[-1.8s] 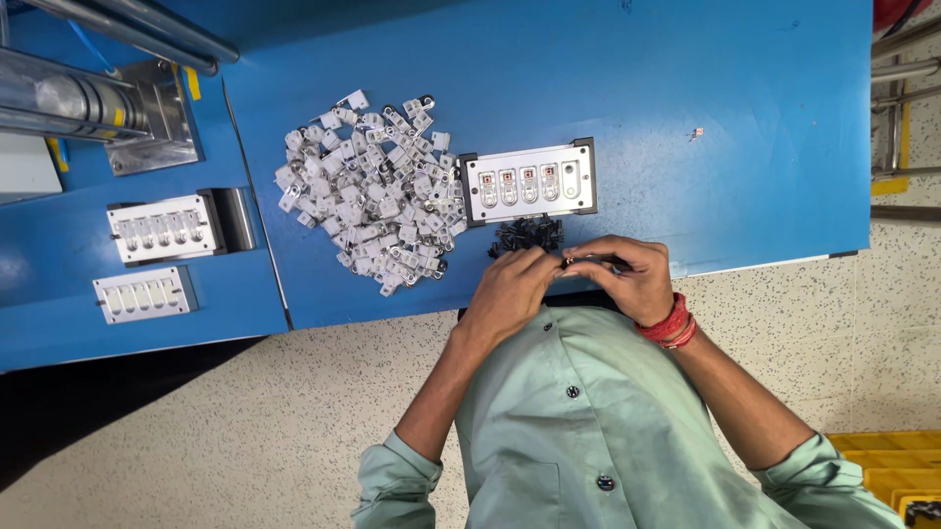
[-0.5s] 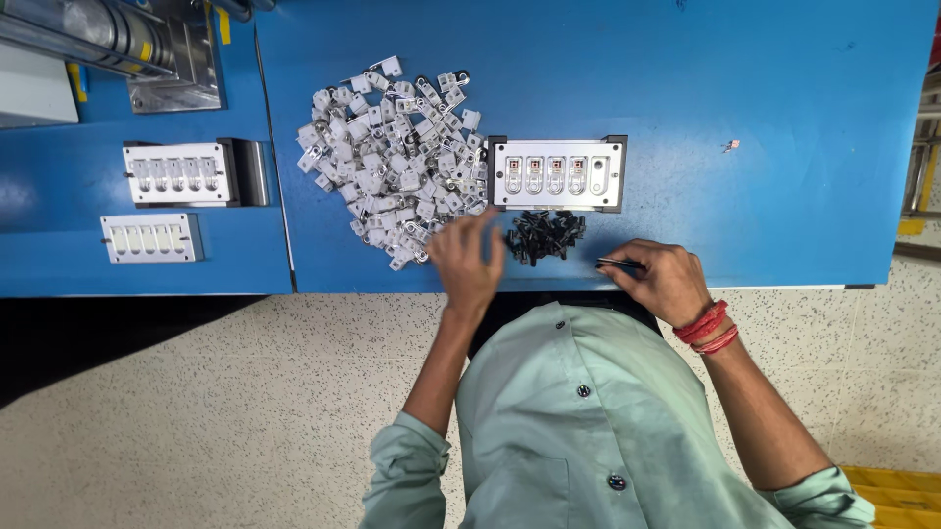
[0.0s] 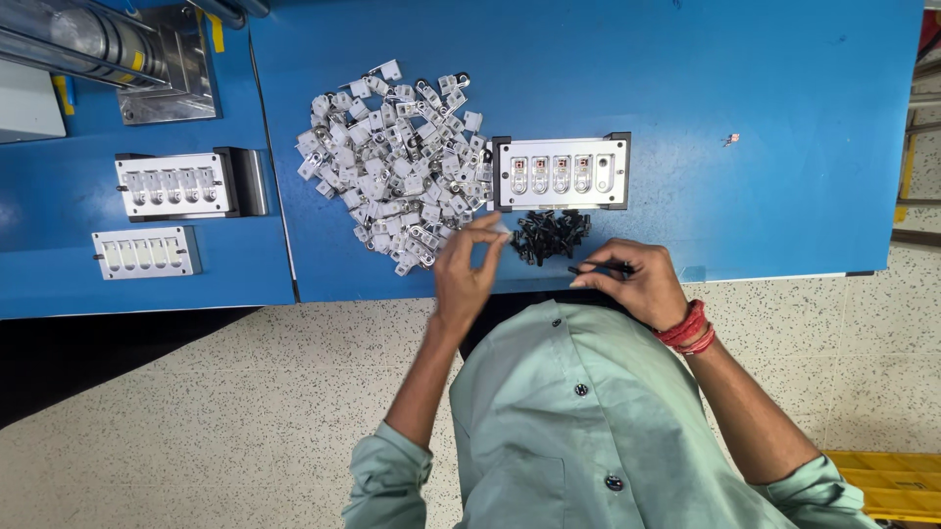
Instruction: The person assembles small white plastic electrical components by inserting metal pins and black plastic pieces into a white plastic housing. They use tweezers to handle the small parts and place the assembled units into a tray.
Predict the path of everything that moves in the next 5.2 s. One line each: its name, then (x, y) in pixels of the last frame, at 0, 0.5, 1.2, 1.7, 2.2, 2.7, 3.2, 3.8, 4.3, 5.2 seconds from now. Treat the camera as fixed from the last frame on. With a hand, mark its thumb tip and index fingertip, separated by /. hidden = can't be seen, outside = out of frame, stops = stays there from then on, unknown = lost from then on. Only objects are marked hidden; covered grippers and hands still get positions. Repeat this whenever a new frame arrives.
black tweezers: (606, 267) (622, 239) (611, 275) (632, 203) (637, 176) (663, 205) hidden hidden (722, 292) (724, 182)
white five-slot tray: (562, 173) (562, 173) (562, 173) (562, 173) (563, 176) (521, 182) (94, 197) (91, 180) stops
white five-slot tray: (146, 253) (146, 253) (146, 253) (146, 253) (146, 253) (146, 253) (146, 253) (159, 245) (595, 188) (561, 185)
white plastic housing: (500, 232) (568, 246) (562, 256) (612, 201) (606, 176) (572, 186) hidden hidden hidden hidden
left hand: (503, 236)/(494, 234) (568, 262)/(571, 229) (576, 265)/(580, 238) (573, 264)/(560, 221) (559, 201)/(559, 192) (508, 211)/(509, 200) (97, 192)/(127, 190) (202, 269)/(177, 218) (587, 237)/(602, 149) (546, 279)/(525, 259)
right hand: (580, 280)/(586, 267) (582, 253)/(599, 244) (607, 284)/(602, 271) (599, 217)/(618, 185) (605, 192)/(628, 160) (637, 202)/(651, 188) (646, 208)/(651, 197) (614, 254)/(620, 249) (712, 278)/(719, 264) (695, 195)/(702, 179)

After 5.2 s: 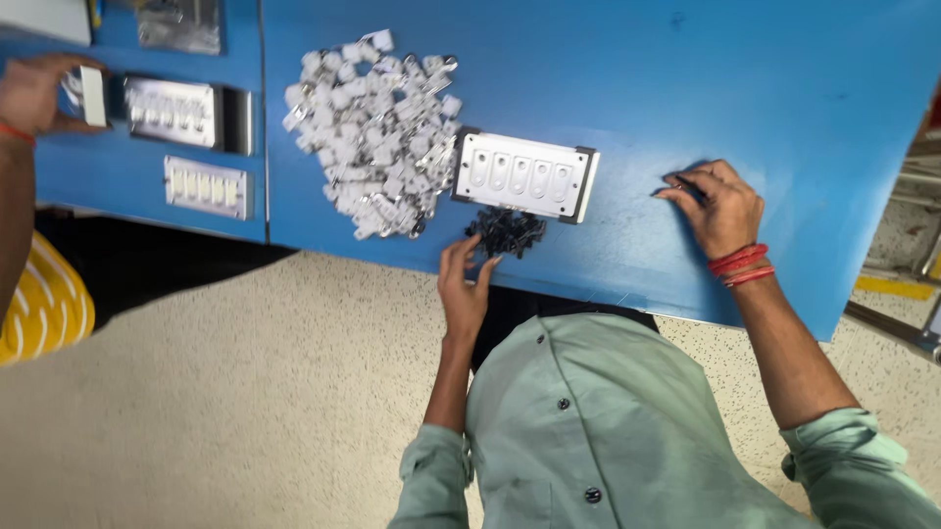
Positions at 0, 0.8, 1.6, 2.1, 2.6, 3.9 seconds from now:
black tweezers: (685, 187) (560, 269) (514, 269) (513, 279) (519, 276) (559, 284)
white plastic housing: hidden hidden hidden hidden (339, 195) (526, 257)
left hand: (494, 261)/(476, 237) (475, 245)/(471, 227) (487, 272)/(490, 246) (421, 244)/(429, 230) (348, 182)/(341, 174) (532, 263)/(539, 234)
right hand: (654, 197)/(664, 181) (538, 270)/(551, 261) (486, 273)/(493, 261) (496, 288)/(500, 276) (502, 283)/(505, 272) (561, 298)/(554, 288)

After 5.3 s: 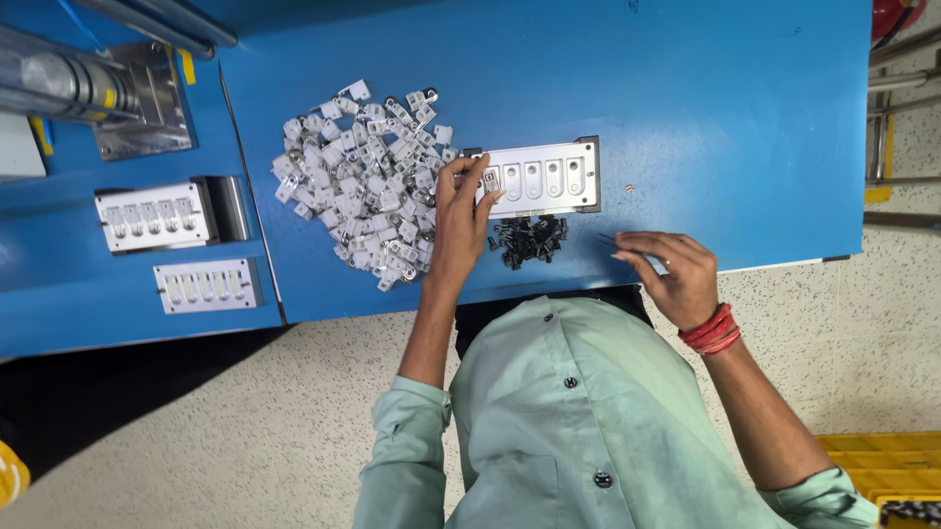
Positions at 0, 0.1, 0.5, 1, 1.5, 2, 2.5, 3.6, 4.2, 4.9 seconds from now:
black tweezers: (617, 242) (622, 242) (671, 205) (635, 238) (571, 281) (550, 284) (564, 279) (543, 275) (608, 260) (605, 286)
white plastic housing: hidden hidden hidden hidden hidden hidden (375, 259) (415, 265) (552, 259) (556, 268)
left hand: (499, 195)/(489, 159) (499, 194)/(489, 156) (482, 206)/(472, 168) (484, 265)/(493, 240) (525, 276)/(533, 262) (496, 283)/(495, 268) (378, 260)/(363, 269) (420, 277)/(405, 263) (550, 268)/(558, 241) (568, 270)/(574, 241)
right hand: (618, 256)/(622, 246) (624, 250)/(627, 240) (645, 207)/(640, 198) (606, 242)/(620, 233) (541, 294)/(549, 276) (536, 309)/(542, 288) (553, 292)/(548, 280) (518, 295)/(517, 277) (575, 277)/(585, 259) (613, 303)/(608, 294)

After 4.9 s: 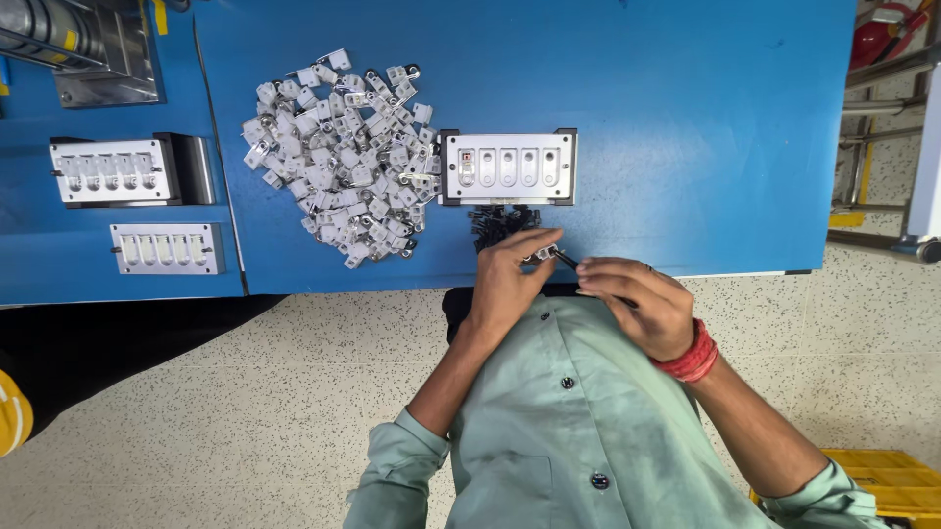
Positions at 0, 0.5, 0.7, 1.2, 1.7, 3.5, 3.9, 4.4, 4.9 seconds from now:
black tweezers: (585, 273) (577, 242) (586, 236) (610, 206) (587, 168) stops
white plastic housing: (540, 254) (498, 166) (506, 172) stops
left hand: (551, 257)/(558, 228) (506, 187)/(497, 159) (523, 189)/(492, 123) (509, 265)/(477, 223) (506, 247)/(461, 214) (493, 244)/(483, 235) (494, 253)/(489, 246) (477, 262)/(474, 254) (478, 246)/(475, 235)
right hand: (591, 291)/(587, 281) (579, 255)/(578, 244) (590, 246)/(590, 233) (626, 239)/(622, 216) (570, 229)/(612, 153) unknown

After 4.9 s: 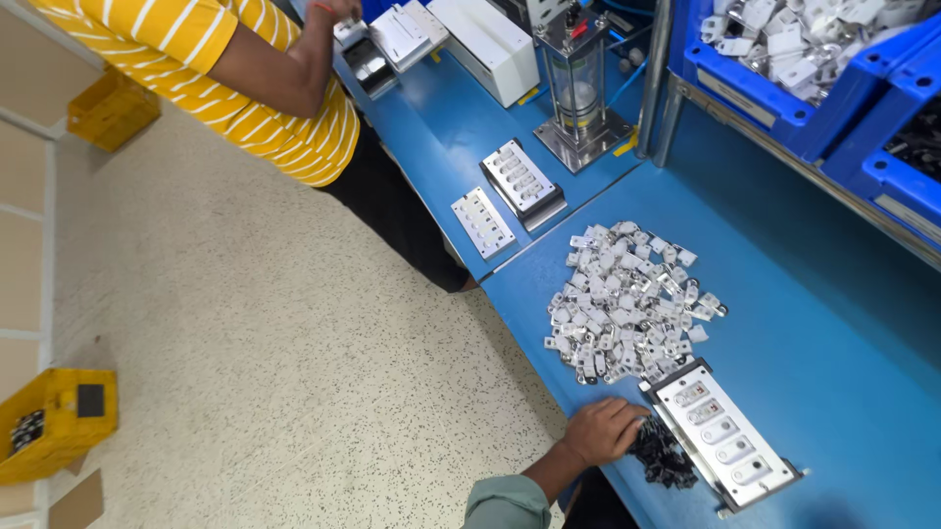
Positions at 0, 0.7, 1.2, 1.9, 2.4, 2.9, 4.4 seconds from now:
left hand: (641, 424)/(647, 416) (667, 437)/(674, 427) (676, 441)/(683, 433) (678, 442)/(683, 436) (680, 436)/(683, 431) (675, 435)/(677, 432) (673, 434)/(674, 432)
right hand: (800, 504)/(795, 494) outside outside outside outside outside outside

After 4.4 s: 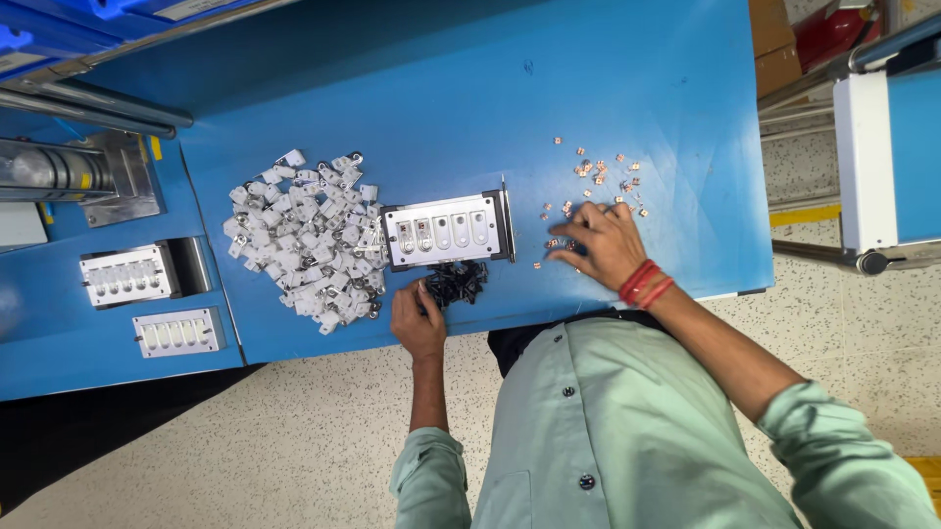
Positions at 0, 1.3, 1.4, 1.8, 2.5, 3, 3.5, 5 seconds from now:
handful of copper pins: (595, 188) (589, 208) (588, 208) (588, 211) (592, 209) (587, 220) stops
right hand: (551, 259)/(556, 237) (588, 228)/(585, 212) (582, 224)/(584, 212) (611, 217)/(607, 205) (631, 231)/(645, 230) (610, 180)/(605, 173) unknown

